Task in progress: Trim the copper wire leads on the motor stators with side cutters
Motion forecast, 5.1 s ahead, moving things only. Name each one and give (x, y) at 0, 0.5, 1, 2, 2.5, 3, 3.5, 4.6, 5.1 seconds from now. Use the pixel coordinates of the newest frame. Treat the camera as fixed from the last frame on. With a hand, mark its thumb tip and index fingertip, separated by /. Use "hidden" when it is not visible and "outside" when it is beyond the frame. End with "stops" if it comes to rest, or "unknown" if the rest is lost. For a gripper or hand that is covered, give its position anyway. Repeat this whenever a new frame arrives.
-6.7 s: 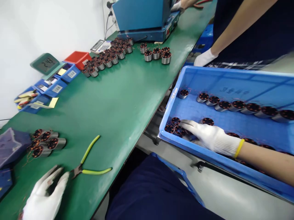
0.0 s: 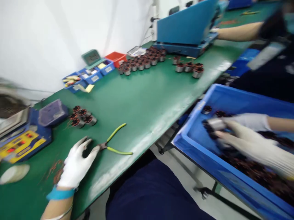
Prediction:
bunch of copper-wound motor stators: hidden (121, 106) (95, 112) stops
left hand: (98, 144)/(93, 139) (106, 143)/(97, 136) (106, 145)/(97, 137) (104, 148)/(98, 139) (95, 146)/(93, 141) (97, 145)/(93, 142) (96, 147)/(93, 143) (98, 147)/(96, 144) unknown

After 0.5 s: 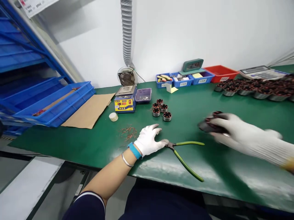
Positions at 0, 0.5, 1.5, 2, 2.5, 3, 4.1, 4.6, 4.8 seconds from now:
bunch of copper-wound motor stators: (213, 123) (175, 112) stops
left hand: (167, 142)/(161, 130) (172, 146)/(165, 132) (167, 146)/(162, 134) (159, 137)/(154, 131) (162, 138)/(155, 132) (158, 139)/(153, 132) (159, 140)/(155, 135) unknown
right hand: (203, 128)/(199, 122) (192, 122)/(195, 113) (191, 132)/(201, 121) (175, 126)/(178, 111) (176, 127)/(178, 115) stops

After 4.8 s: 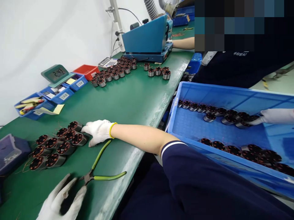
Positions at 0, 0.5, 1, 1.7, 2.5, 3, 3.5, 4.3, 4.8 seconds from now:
copper-wound motor stator: (79, 140) (79, 140) (78, 140) (50, 216) hidden hidden (62, 204) (61, 193) (59, 186)
green-handled side cutters: (96, 174) (96, 174) (96, 174) (110, 154) hidden hidden (110, 142) stops
right hand: (89, 146)/(83, 134) (94, 144)/(88, 131) (89, 137)/(96, 132) (109, 155)/(104, 145) unknown

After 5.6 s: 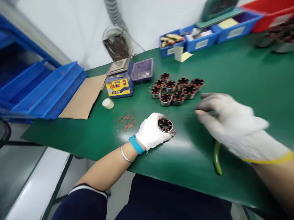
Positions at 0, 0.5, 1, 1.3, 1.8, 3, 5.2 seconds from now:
left hand: (175, 131)/(165, 119) (171, 132)/(167, 116) (173, 132)/(167, 118) (174, 132)/(167, 118) (173, 132)/(168, 116) (177, 134)/(173, 112) (176, 135)/(169, 122)
right hand: (197, 112)/(194, 113) (168, 127)/(170, 120) (174, 124)/(171, 123) (174, 125)/(169, 119) (172, 120)/(176, 116) (173, 125)/(175, 126) (168, 123)/(177, 130)

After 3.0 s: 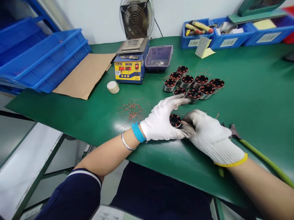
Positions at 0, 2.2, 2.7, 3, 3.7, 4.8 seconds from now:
copper-wound motor stator: (175, 121) (176, 123) (178, 125) (180, 127) (172, 126) (176, 126)
left hand: (189, 132)/(189, 108) (184, 132)/(178, 119) (178, 127)/(179, 122) (178, 127)/(180, 122) (181, 135)/(179, 114) (179, 134)/(178, 119)

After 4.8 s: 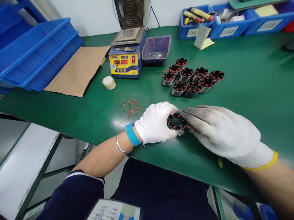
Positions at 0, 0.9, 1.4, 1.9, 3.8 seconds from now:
copper-wound motor stator: (176, 121) (175, 125) (184, 130) (197, 119) (178, 127)
right hand: (192, 127)/(180, 119) (186, 123)/(188, 129) (185, 128)/(197, 130) (203, 122)/(206, 127) (193, 110)/(194, 115)

